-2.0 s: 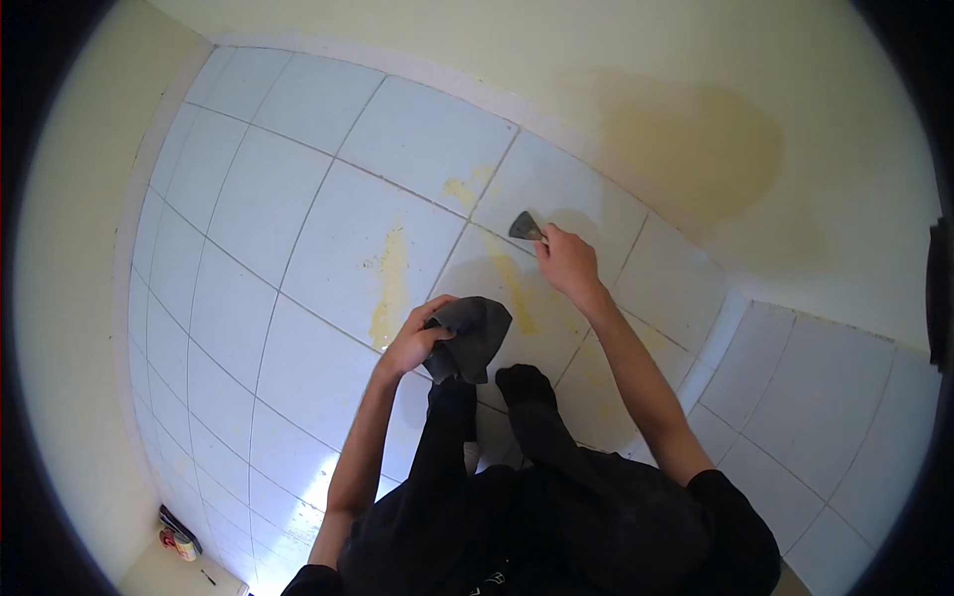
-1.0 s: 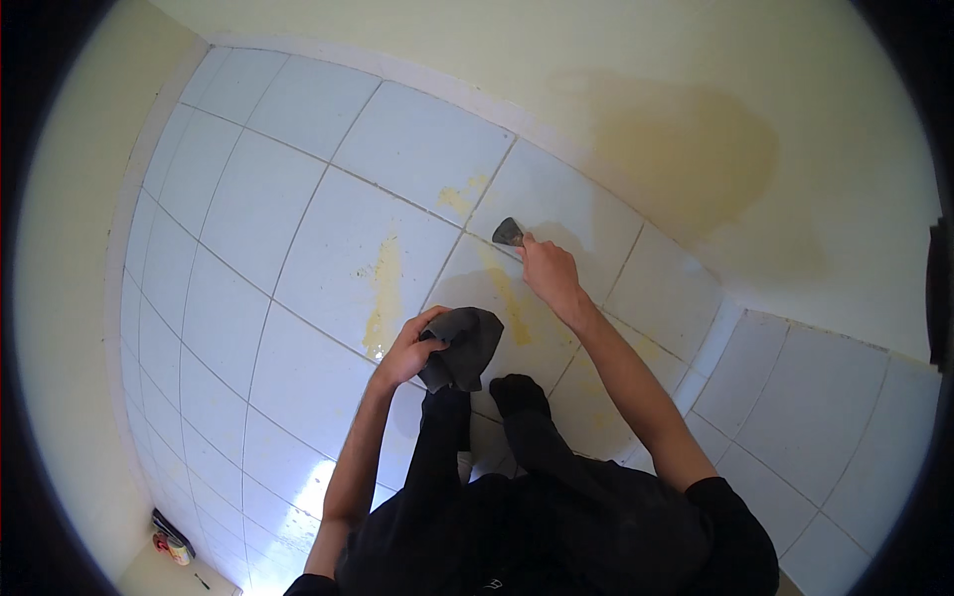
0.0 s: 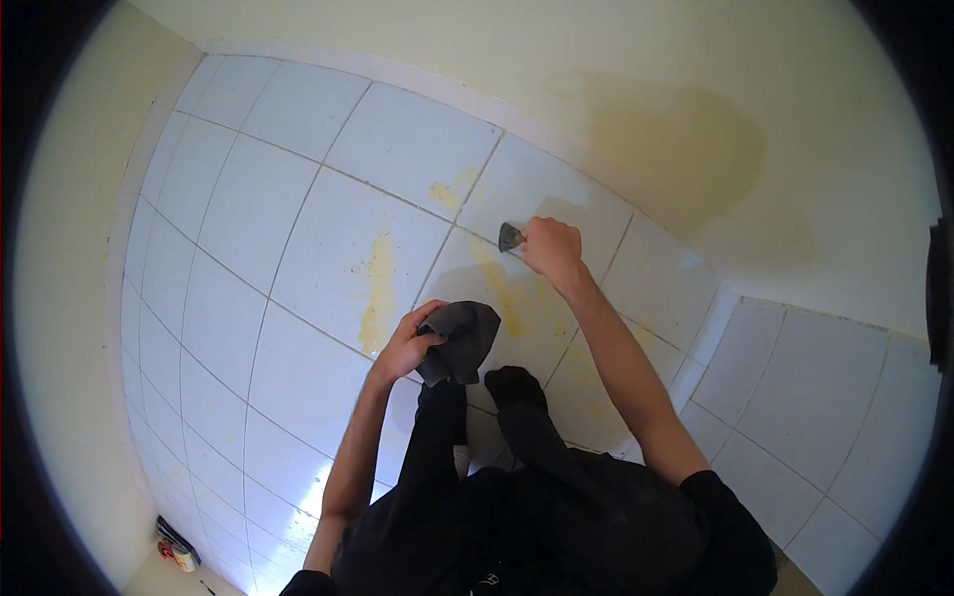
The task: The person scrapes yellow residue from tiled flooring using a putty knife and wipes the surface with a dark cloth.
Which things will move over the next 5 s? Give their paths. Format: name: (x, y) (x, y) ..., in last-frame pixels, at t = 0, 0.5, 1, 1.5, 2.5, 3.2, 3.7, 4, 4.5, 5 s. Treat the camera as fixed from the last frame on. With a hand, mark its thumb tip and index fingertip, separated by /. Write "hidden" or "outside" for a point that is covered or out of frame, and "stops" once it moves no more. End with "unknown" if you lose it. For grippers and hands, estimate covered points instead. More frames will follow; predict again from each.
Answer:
metal putty knife: (516, 238) (508, 232) (499, 229) (496, 228) (499, 232) (523, 246) (513, 236) (519, 238) (513, 226) (510, 218)
right hand: (524, 247)/(532, 246) (518, 237)/(519, 232) (510, 231)/(512, 226) (509, 230)/(511, 226) (503, 241)/(512, 238) (532, 257)/(537, 255) (529, 253)/(530, 246) (532, 244)/(532, 241) (529, 222)/(532, 223) (523, 208)/(522, 207)

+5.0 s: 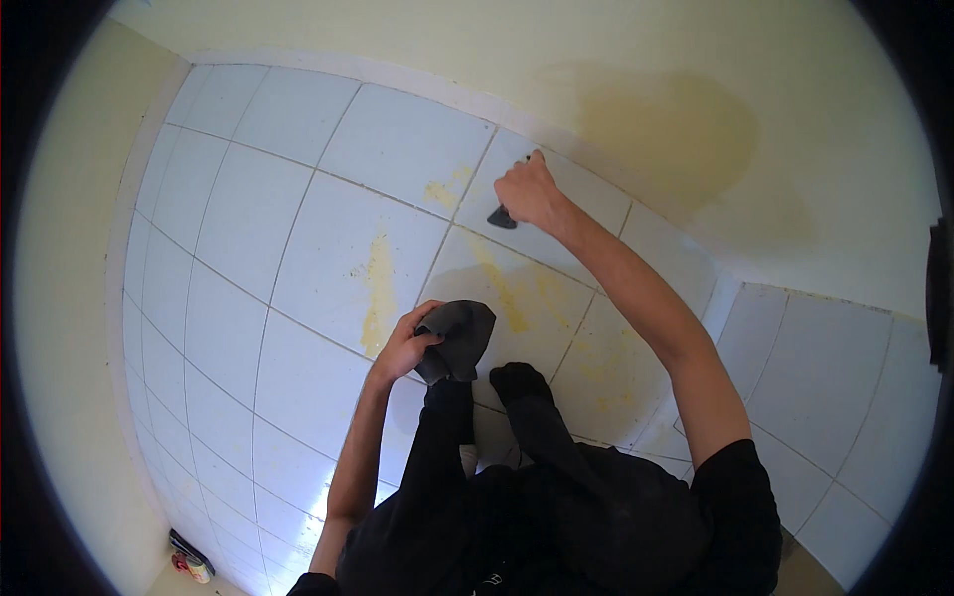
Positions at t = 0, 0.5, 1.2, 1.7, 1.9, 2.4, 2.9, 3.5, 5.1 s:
metal putty knife: (505, 213) (494, 225) (507, 224) (517, 219) (520, 224) (525, 225) (531, 197) (507, 196) (528, 228)
right hand: (518, 203)/(517, 201) (509, 211)/(506, 205) (513, 223)/(520, 210) (522, 224)/(526, 216) (526, 229)/(529, 221) (531, 229)/(534, 222) (528, 206)/(537, 198) (512, 204)/(517, 191) (536, 226)/(537, 216)

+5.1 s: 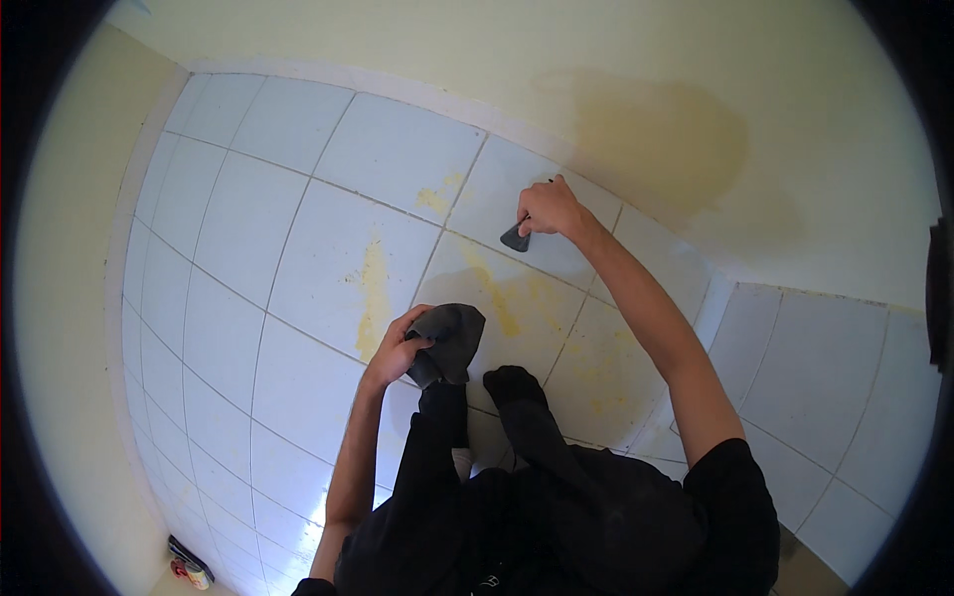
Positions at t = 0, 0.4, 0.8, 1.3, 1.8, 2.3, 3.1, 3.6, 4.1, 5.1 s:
metal putty knife: (520, 232) (521, 227) (502, 221) (488, 209) (482, 199) (487, 207) (477, 199) (485, 211) (485, 193) (489, 210)
right hand: (528, 231)/(529, 221) (529, 229)/(529, 217) (511, 221)/(526, 215) (497, 205)/(511, 199) (492, 197)/(509, 185) (493, 221)/(506, 227) (499, 238)/(495, 226) (504, 244)/(500, 236) (499, 235)/(499, 220) (501, 244)/(501, 231)

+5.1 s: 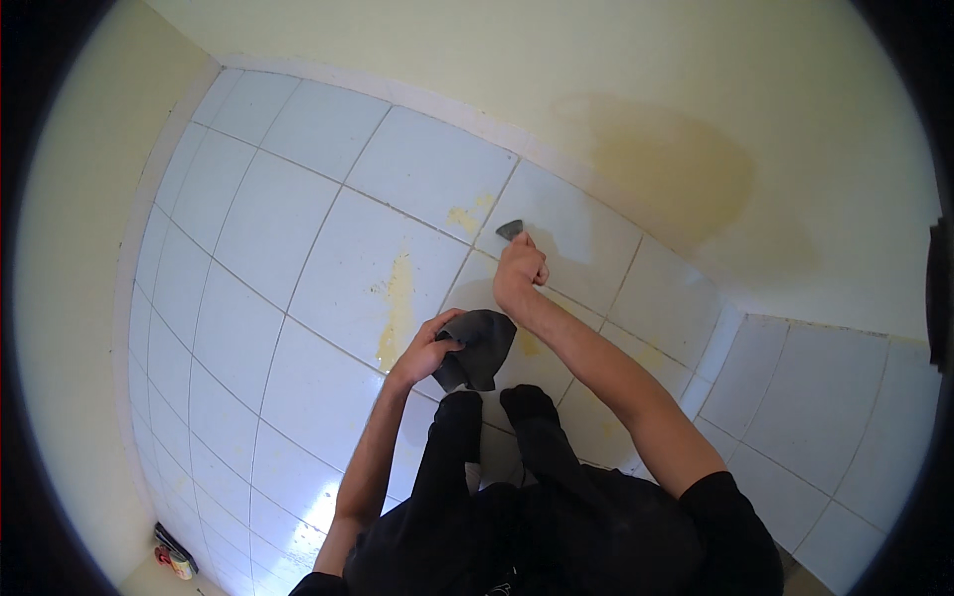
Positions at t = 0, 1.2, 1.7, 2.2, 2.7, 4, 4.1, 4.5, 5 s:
metal putty knife: (514, 232) (503, 233) (501, 232) (502, 222) (505, 237) (513, 217) (518, 238) (526, 231) (529, 212)
right hand: (524, 266)/(525, 254) (530, 266)/(528, 248) (525, 268)/(522, 249) (526, 261)/(526, 240) (526, 271)/(528, 253) (530, 257)/(535, 239) (527, 267)/(532, 249) (535, 256)/(546, 244) (538, 249)/(547, 233)

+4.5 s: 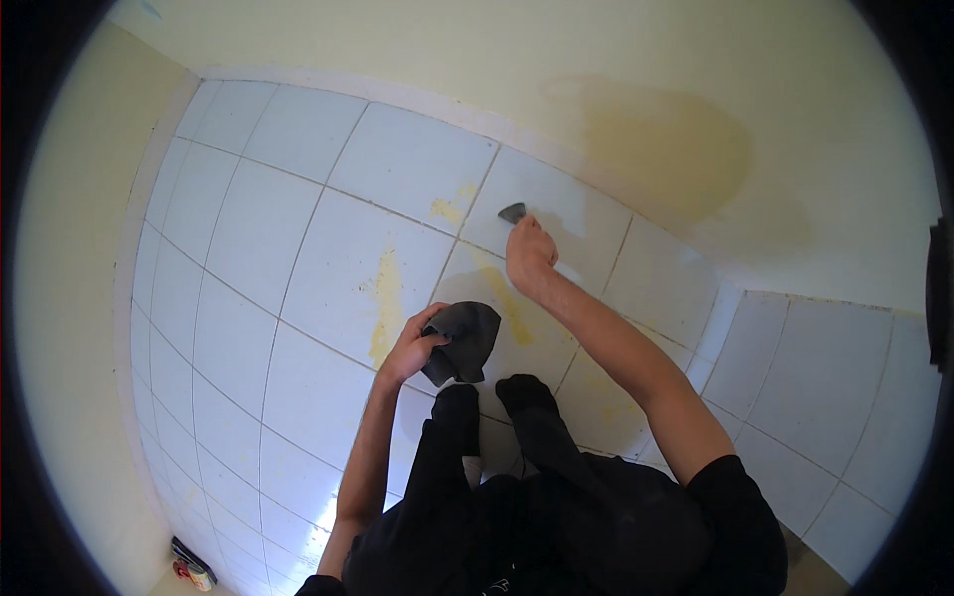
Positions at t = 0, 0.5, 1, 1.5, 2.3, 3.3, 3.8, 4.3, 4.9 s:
metal putty knife: (516, 216) (518, 197) (527, 182) (500, 210) (482, 225) (475, 236) (479, 227) stops
right hand: (526, 241)/(538, 228) (529, 234)/(538, 217) (533, 214)/(542, 201) (522, 235)/(525, 219) (516, 261)/(512, 234) (513, 267)/(508, 243) (512, 262)/(510, 237) (518, 260)/(513, 235) (523, 249)/(517, 226)

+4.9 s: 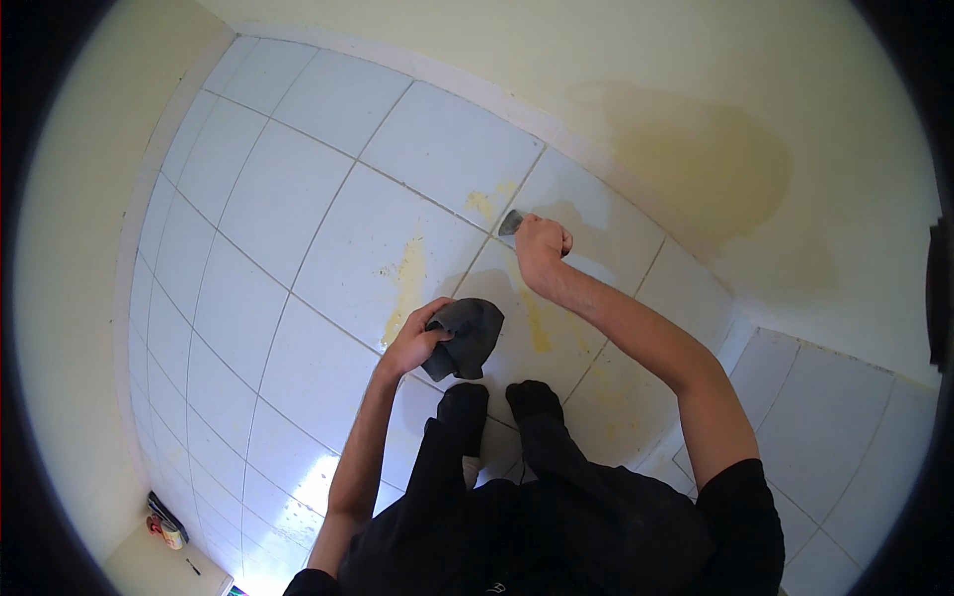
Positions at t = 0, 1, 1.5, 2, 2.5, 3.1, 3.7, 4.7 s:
metal putty knife: (514, 225) (534, 217) (611, 251) (615, 270) (591, 281) (479, 278) (524, 243) (511, 199)
dark gray cloth: (464, 337) (468, 335) (538, 256) (434, 137) (360, 134) (406, 316) (390, 294) (439, 303)
left hand: (448, 337)/(460, 310) (453, 334)/(465, 307) (515, 264)/(545, 249) (414, 170)/(437, 123) (362, 146)/(360, 124) (396, 306)/(408, 282) (371, 286)/(391, 275) (423, 292)/(433, 281)
right hand: (549, 255)/(546, 231) (545, 236)/(556, 235) (614, 272)/(617, 272) (620, 290)/(623, 289) (597, 302)/(600, 298) (499, 304)/(500, 290) (534, 257)/(538, 253) (518, 224)/(519, 227)

